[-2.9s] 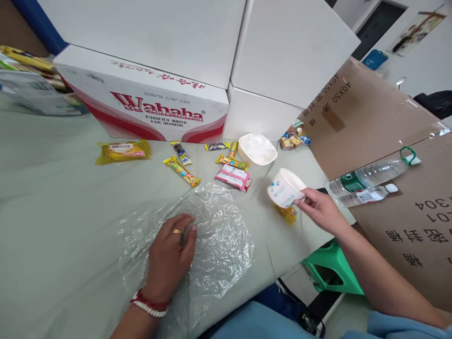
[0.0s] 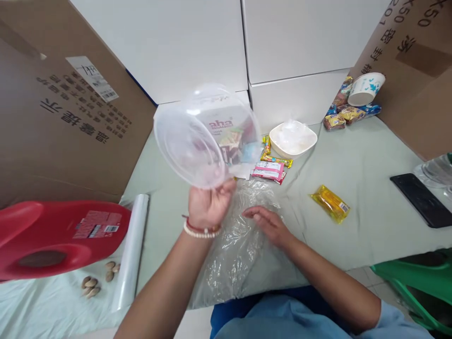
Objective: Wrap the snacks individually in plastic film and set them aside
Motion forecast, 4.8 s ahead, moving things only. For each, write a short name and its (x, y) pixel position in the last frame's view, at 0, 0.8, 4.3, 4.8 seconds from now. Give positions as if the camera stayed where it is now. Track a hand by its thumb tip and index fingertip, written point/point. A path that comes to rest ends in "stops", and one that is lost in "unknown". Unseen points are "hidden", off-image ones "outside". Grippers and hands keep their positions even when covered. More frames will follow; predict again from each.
clear round plastic container: (205, 137) (398, 133) (413, 70) (369, 58)
bunch of assorted snack packets: (234, 146) (226, 163) stops
left hand: (213, 166)/(212, 173) (249, 226)/(250, 208) unknown
right hand: (254, 218)/(243, 215) (365, 154)/(357, 154) (396, 106)/(389, 105) (366, 77)/(357, 89)

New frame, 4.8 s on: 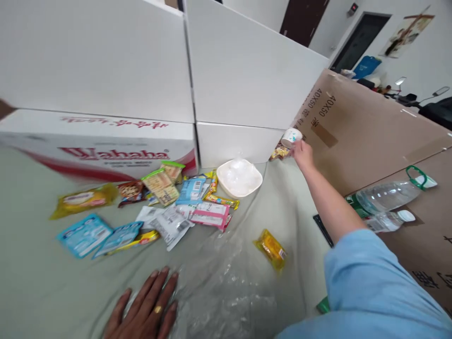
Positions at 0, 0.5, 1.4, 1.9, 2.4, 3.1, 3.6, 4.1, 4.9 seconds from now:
clear round plastic container: (297, 133) hidden hidden (291, 140) stops
clear plastic film sheet: (222, 292) (222, 292) (208, 312) (211, 286) (198, 311) (183, 326) outside outside outside
left hand: (171, 309)/(180, 276) (182, 312)/(184, 274) (172, 299)/(181, 260) (148, 321)/(171, 267) (128, 329)/(141, 277) (118, 302)/(107, 292) outside outside outside/(121, 327)
right hand: (297, 140)/(292, 146) (256, 293)/(245, 284) outside outside outside outside outside unknown

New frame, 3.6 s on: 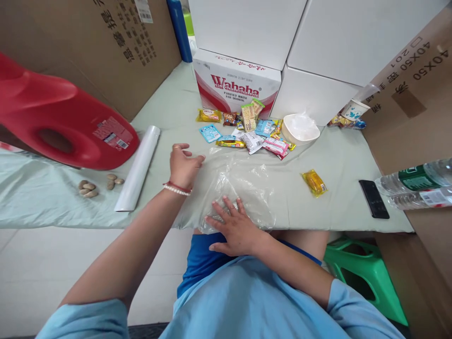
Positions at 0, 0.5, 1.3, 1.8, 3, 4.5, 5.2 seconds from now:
clear plastic film sheet: (237, 193) (247, 194) (253, 195) (245, 198) stops
small red snack packet: hidden hidden hidden hidden hidden (275, 150) (288, 146)
left hand: (205, 159)/(191, 149) (243, 204)/(241, 192) (225, 191)/(224, 177) (226, 194)/(222, 178) (228, 181)/(227, 168) stops

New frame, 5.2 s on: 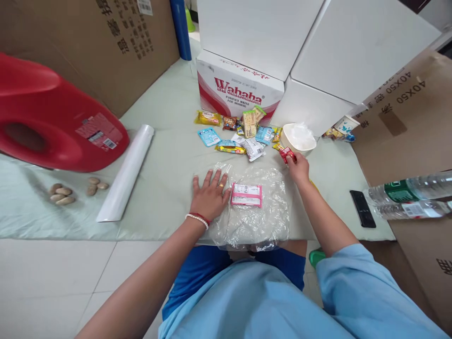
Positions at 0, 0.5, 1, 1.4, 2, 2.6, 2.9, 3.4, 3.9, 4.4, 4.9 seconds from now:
small red snack packet: (287, 154) (244, 194) (247, 196) (247, 197) (260, 179) (249, 192) stops
right hand: (286, 156)/(286, 154) (242, 201)/(241, 185) (246, 208)/(243, 187) (252, 205)/(247, 191) (262, 184)/(256, 178) (250, 194)/(247, 186) (250, 196)/(248, 194) (250, 193)/(248, 191) (252, 192)/(249, 195) (252, 192)/(249, 194) (252, 189)/(250, 182)

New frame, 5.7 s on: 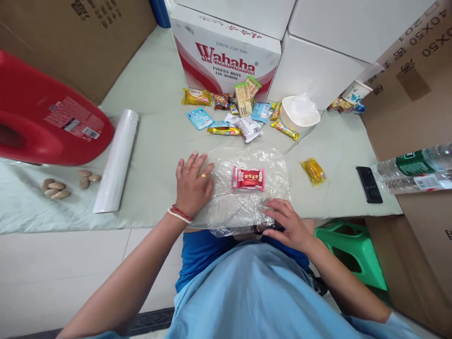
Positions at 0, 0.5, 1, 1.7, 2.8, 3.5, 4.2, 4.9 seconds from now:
clear plastic film sheet: (247, 192) (248, 189) (244, 172) (249, 174) (250, 181) (257, 176) (254, 177) (238, 175)
pink and white snack packet: (249, 180) (249, 180) (249, 180) (249, 180) (242, 181) (247, 180) (246, 178) (238, 176)
small red snack packet: (249, 177) (249, 177) (249, 177) (249, 177) (245, 179) (250, 178) (249, 176) (239, 174)
left hand: (211, 179)/(217, 167) (212, 222)/(216, 213) (205, 166)/(201, 169) (245, 180)/(250, 176) unknown
right hand: (265, 230)/(260, 212) (278, 206)/(271, 207) (269, 164)/(268, 167) (247, 156)/(246, 153) (249, 188)/(238, 186) (248, 195)/(238, 193) (269, 171)/(269, 173) (246, 177)/(242, 175)

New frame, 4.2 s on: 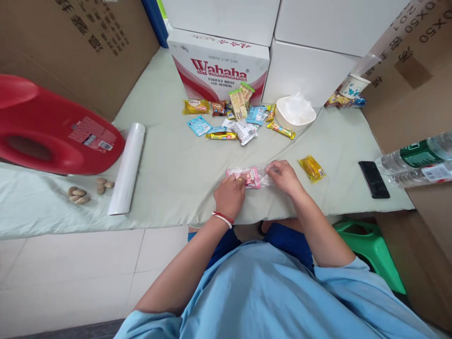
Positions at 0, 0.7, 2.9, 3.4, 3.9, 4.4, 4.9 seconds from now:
clear plastic film sheet: (251, 177) (236, 175) (350, 106) stops
pink and white snack packet: (244, 178) (235, 176) (350, 106) stops
small red snack packet: (246, 176) (235, 174) (350, 105) stops
crumpled piece of clear plastic film: (297, 105) (297, 105) (297, 105) (297, 105) (305, 72) (263, 193) (256, 199)
left hand: (242, 182)/(245, 176) (234, 180)/(230, 176) unknown
right hand: (265, 170)/(266, 172) (242, 177)/(239, 176) (353, 107)/(351, 110) (323, 86)/(316, 85) (312, 79)/(316, 83) (269, 204)/(272, 211) (268, 199)/(268, 186)

